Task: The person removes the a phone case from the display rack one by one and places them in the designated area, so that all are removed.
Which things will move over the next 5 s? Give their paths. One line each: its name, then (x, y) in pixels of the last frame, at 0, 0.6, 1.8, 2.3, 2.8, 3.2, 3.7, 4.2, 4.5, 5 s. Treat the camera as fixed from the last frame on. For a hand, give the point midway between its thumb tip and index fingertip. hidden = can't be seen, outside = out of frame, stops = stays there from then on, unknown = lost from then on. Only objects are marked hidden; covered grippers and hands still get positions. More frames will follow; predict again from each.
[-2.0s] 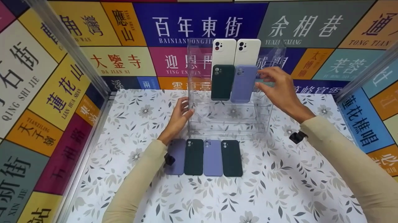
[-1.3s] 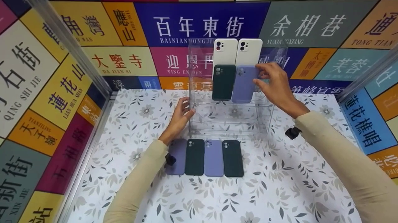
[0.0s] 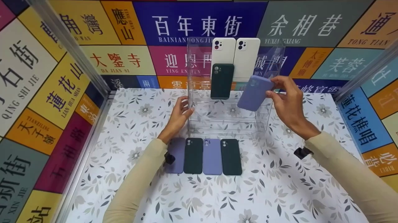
purple phone case: (255, 94) (258, 109) (259, 142) (257, 153) (252, 157) stops
right hand: (273, 83) (274, 99) (273, 129) (268, 137) (262, 140) (260, 141) (259, 143) (264, 127) (265, 112) (254, 84)

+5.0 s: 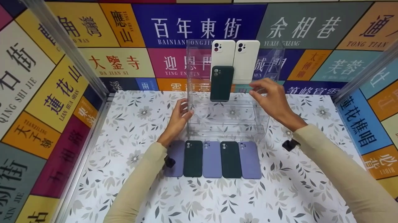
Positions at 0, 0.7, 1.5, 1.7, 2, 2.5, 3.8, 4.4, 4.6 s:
dark green phone case: (221, 83) (221, 84) (227, 83) (233, 84) (240, 92) (251, 105) (270, 137) (274, 150) (273, 154)
right hand: (253, 86) (233, 70) (240, 71) (248, 73) (257, 80) (267, 94) (286, 125) (287, 134) (285, 137)

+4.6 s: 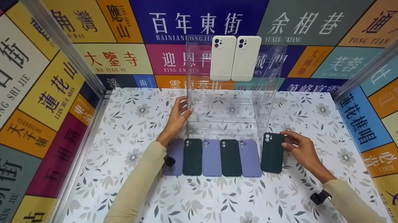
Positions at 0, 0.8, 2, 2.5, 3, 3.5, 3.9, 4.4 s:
right hand: (285, 135) (278, 141) (297, 89) (287, 68) (273, 56) (264, 48) (261, 45) (261, 39)

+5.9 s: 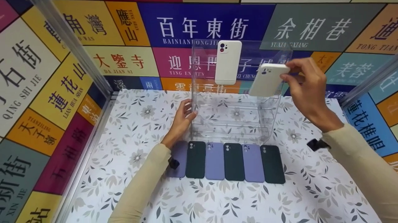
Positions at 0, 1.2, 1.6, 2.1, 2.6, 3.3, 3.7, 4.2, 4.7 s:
white phone case: (268, 80) (294, 132) (298, 145) (297, 161) (293, 164) (291, 164) stops
right hand: (288, 67) (312, 118) (313, 128) (306, 141) (301, 145) (297, 147) (295, 147) (309, 124) (309, 99)

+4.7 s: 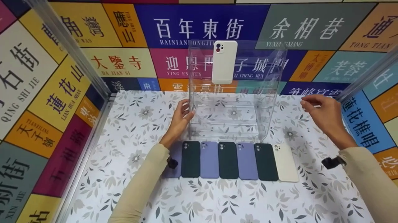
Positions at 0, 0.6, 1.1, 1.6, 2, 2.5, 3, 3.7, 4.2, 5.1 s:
white phone case: (225, 62) (225, 62) (225, 62) (225, 62) (225, 62) (224, 62) (224, 62) (229, 60) (244, 77) (253, 110)
right hand: (305, 97) (287, 78) (270, 69) (255, 63) (243, 57) (238, 46) (236, 47) (243, 49) (261, 66) (268, 98)

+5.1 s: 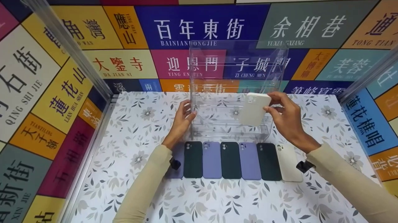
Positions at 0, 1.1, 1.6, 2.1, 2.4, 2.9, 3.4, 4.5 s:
white phone case: (255, 110) (269, 130) (277, 139) (286, 143) (291, 146) (301, 157) (309, 160) (308, 163)
right hand: (270, 97) (284, 117) (292, 124) (301, 128) (305, 129) (309, 138) (314, 143) (312, 145)

